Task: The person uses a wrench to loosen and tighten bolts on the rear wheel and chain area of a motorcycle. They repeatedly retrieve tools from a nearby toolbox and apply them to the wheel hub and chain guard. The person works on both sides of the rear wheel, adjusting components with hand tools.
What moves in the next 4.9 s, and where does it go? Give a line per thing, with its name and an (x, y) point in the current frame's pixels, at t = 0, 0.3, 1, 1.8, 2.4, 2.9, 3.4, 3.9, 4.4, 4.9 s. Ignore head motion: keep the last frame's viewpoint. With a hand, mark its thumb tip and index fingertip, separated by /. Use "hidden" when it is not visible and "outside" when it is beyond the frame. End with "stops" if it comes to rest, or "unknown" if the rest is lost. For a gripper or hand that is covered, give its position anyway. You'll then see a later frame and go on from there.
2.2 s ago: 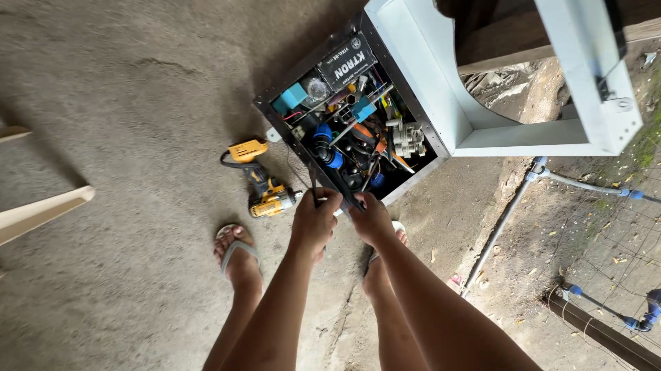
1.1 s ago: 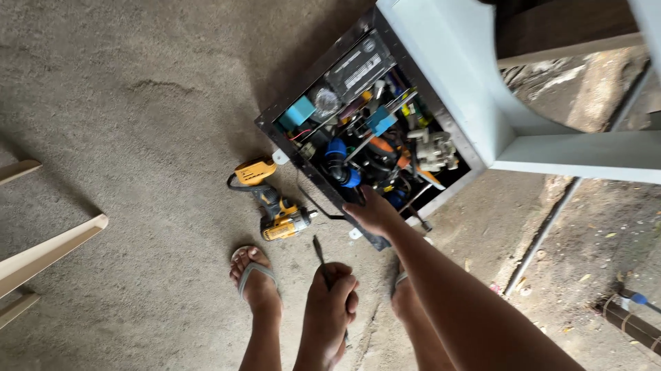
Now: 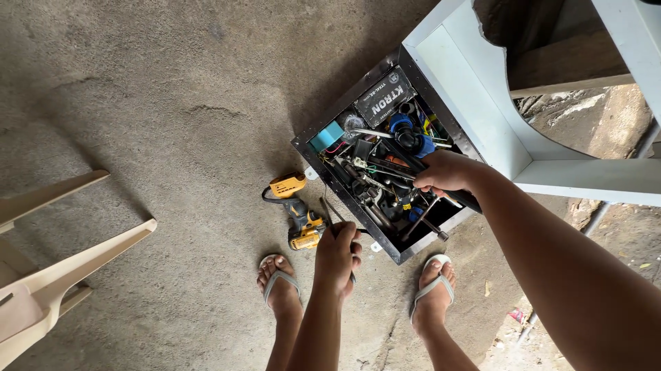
dark open-end wrench: (339, 237) (335, 222) (360, 205) (380, 191) (360, 204) (354, 205) (356, 204) stops
blue and black elbow pipe fitting: (409, 137) (408, 140) (392, 152) (351, 180) stops
black plastic tube: (434, 177) (430, 178) (386, 210) (360, 248) hidden hidden hidden hidden hidden hidden
metal carburetor: (445, 175) (445, 175) (445, 175) (412, 215) (384, 249) (375, 259) stops
orange-handled pliers: (424, 194) (424, 194) (424, 194) (424, 194) (424, 194) (424, 194) (404, 217) (412, 241) (424, 279) (424, 279)
left hand: (351, 226)/(354, 228) (338, 209)/(347, 213) (372, 202)/(376, 203) (380, 199)/(385, 182) (353, 216)/(366, 200) (356, 217)/(362, 200) (355, 215)/(360, 203) (358, 218)/(359, 204) (358, 219)/(356, 212) (361, 213)/(354, 206)
right hand: (418, 185)/(427, 189) (418, 188)/(419, 186) (395, 203)/(400, 195) (391, 219)/(392, 204) (377, 228)/(381, 215) (385, 217)/(381, 189) (391, 204)/(390, 182) (395, 237)/(381, 202) (389, 254)/(376, 219) (387, 238)/(377, 210)

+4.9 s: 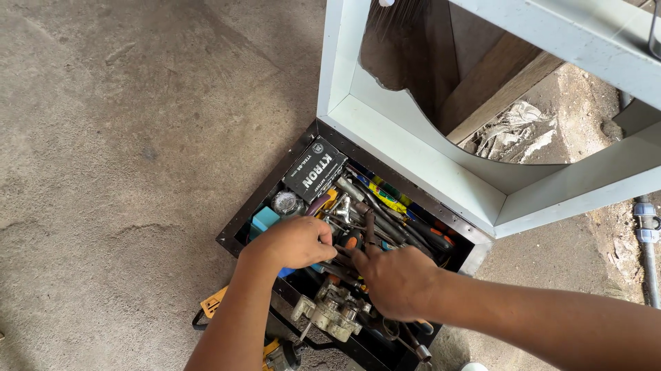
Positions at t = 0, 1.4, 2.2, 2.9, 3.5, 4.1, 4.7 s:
dark open-end wrench: (330, 247) (312, 224) (329, 192) (340, 198) (327, 188) (337, 188) (331, 191)
left hand: (332, 256)/(324, 252) (327, 230)/(323, 229) (348, 187)/(339, 193) (353, 195)/(345, 198) (342, 189)/(337, 197) (352, 187)/(344, 198) (347, 184)/(341, 196)
right hand: (383, 286)/(357, 249) (355, 216)/(358, 186) (352, 247)/(355, 230) (366, 211)/(378, 187) (356, 224)/(378, 218) (341, 234)/(374, 218) (346, 232)/(376, 218)

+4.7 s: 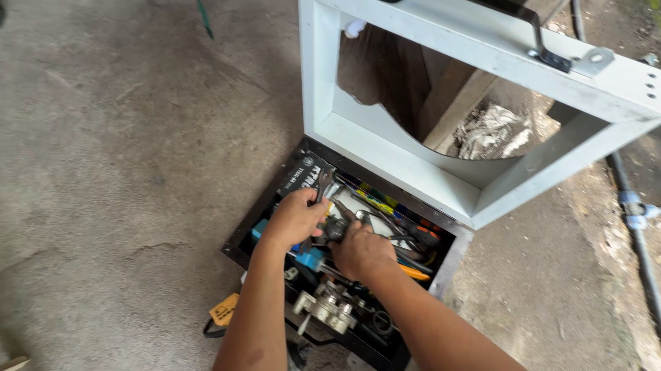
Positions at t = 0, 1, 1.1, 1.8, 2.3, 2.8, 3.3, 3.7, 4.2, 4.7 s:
dark open-end wrench: (315, 206) (252, 211) (248, 213) (231, 223) (251, 216) (267, 218) (281, 205) (280, 210) (290, 221) (305, 239)
blue and black elbow pipe fitting: (273, 265) (273, 265) (273, 265) (273, 265) (320, 263) (332, 253) (345, 243) (356, 235) hidden hidden
black plastic tube: hidden hidden hidden hidden hidden hidden hidden hidden (402, 296) (390, 277)
small teal box: (260, 229) (260, 229) (267, 243) (296, 237) (314, 232) (357, 209) (357, 209) (357, 209) hidden hidden
metal carburetor: (327, 307) (327, 307) (327, 307) (327, 307) (327, 307) (327, 307) (327, 307) (356, 310) hidden hidden
left hand: (328, 199)/(325, 211) (262, 206)/(267, 208) (257, 208)/(262, 211) (241, 214)/(248, 215) (262, 207)/(266, 211) (278, 208)/(281, 212) (293, 194)/(297, 198) (290, 199)/(294, 202) (302, 212)/(306, 215) (311, 240)/(311, 237)
right hand: (331, 243)/(360, 230) (286, 254)/(282, 227) (277, 253)/(282, 226) (282, 250)/(294, 230) (335, 241)/(330, 216) (303, 246)/(301, 222) (320, 291)/(306, 232) (332, 256)/(311, 225) (361, 257)/(329, 204) (360, 248)/(328, 193)

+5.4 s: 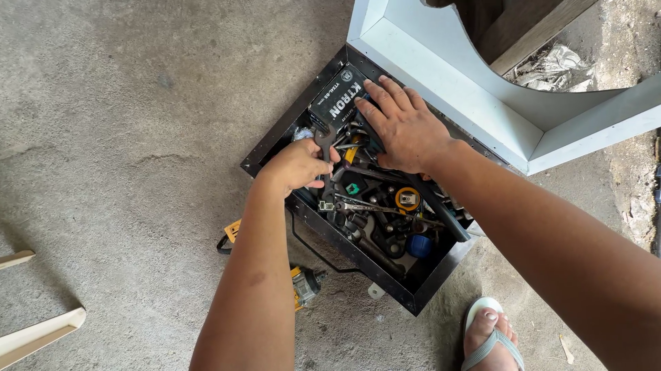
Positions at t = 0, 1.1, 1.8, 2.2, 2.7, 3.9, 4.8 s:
dark open-end wrench: (326, 165) (313, 156) (312, 153) (314, 157) (312, 155) (308, 151) (302, 154)
gray open-end wrench: (379, 255) (379, 255) (379, 255) (379, 255) (384, 256) (380, 170) (302, 156)
blue and black elbow pipe fitting: hidden (410, 112) (384, 110) stops
black plastic tube: (423, 188) (402, 186) (373, 171) stops
left hand: (332, 169)/(336, 162) (333, 151)/(330, 152) (333, 151)/(329, 149) (334, 153)/(331, 155) (332, 153)/(330, 155) (323, 149)/(325, 145) (315, 147)/(319, 145)
right hand: (384, 164)/(361, 101) (363, 177)/(342, 124) (357, 214)/(363, 209) (379, 232)/(377, 221) (382, 231)/(383, 231) (382, 158)/(379, 159) (340, 197)/(340, 172)

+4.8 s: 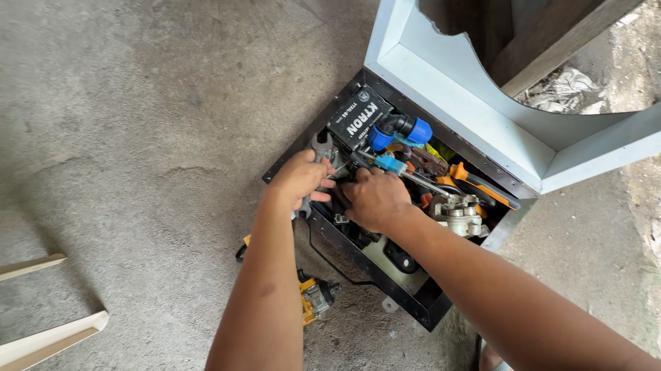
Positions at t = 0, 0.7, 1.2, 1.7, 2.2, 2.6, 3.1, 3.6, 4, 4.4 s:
dark open-end wrench: (313, 175) (308, 168) (309, 165) (310, 168) (314, 168) (314, 160) (319, 176) (330, 178) (334, 174) (335, 174)
gray open-end wrench: (314, 177) (304, 175) (305, 170) (304, 173) (310, 171) (311, 162) (318, 177) (329, 179) (332, 176) (333, 175)
black plastic tube: (379, 190) (379, 190) (379, 190) (379, 190) (369, 167) (372, 167) (443, 152) (449, 169) stops
light blue tool with metal shaft: (390, 165) (390, 165) (390, 165) (390, 165) (380, 162) (380, 163) (370, 172) stops
shiny silver wrench: hidden hidden hidden hidden hidden (360, 219) (412, 117) (408, 123) (398, 129) (395, 136)
left hand: (325, 168)/(329, 167) (321, 156)/(325, 156) (320, 154)/(323, 154) (321, 152)/(325, 155) (326, 155)/(330, 159) (325, 152)/(328, 152) (335, 169)/(335, 168) (345, 181)/(346, 175) (352, 179)/(349, 170) (352, 176)/(350, 168)
right hand: (350, 216)/(349, 192) (349, 222)/(350, 206) (390, 260)/(392, 261) (379, 207)/(378, 188) (382, 207)/(377, 176) (369, 211)/(379, 200) (401, 131)/(418, 150) (400, 135)/(414, 153) (389, 143)/(408, 154) (385, 154)/(406, 155)

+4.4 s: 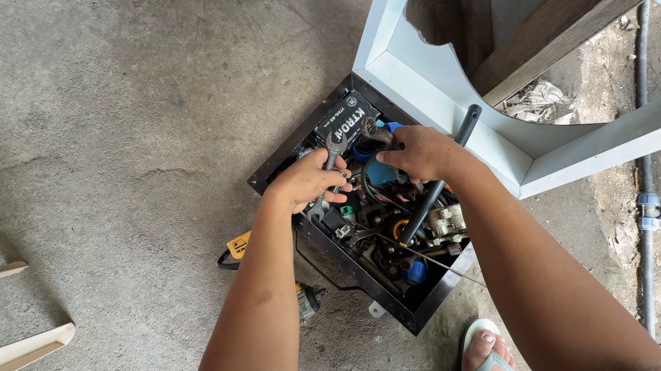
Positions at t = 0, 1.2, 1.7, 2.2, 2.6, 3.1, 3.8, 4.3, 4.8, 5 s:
dark open-end wrench: (326, 175) (318, 170) (311, 159) (313, 148) (321, 137) (336, 137) (341, 146) (348, 155) (388, 181) (389, 187)
gray open-end wrench: (326, 176) (319, 171) (311, 160) hidden hidden hidden (340, 148) (348, 157) (366, 179) (373, 188)
black plastic tube: (440, 175) (418, 201) (398, 249) (328, 232) (332, 224) (332, 224) (332, 224) (332, 224) hidden hidden
orange-handled pliers: (452, 186) (452, 186) (452, 186) (452, 186) (452, 186) (361, 253) (357, 239) stops
cross socket wrench: hidden hidden hidden hidden hidden hidden (408, 263) (408, 263) (449, 247) (472, 220)
shiny silver wrench: (388, 139) (380, 159) hidden hidden hidden hidden hidden hidden hidden hidden
left hand: (344, 178)/(342, 170) (333, 167)/(334, 160) (323, 148)/(325, 144) (327, 148)/(331, 144) (337, 135)/(340, 135) (352, 139)/(355, 137) (360, 132)/(359, 141) (370, 156)/(366, 154) (396, 189)/(398, 183) (394, 192)/(398, 187)
right hand: (378, 157)/(398, 158) (414, 177)/(438, 172) (367, 221)/(398, 199) (330, 243)/(347, 205) (429, 208)/(430, 200) (368, 227)/(378, 224) (409, 181)/(407, 182) (415, 209)/(426, 215) (467, 240)/(468, 234) (477, 215)/(469, 210)

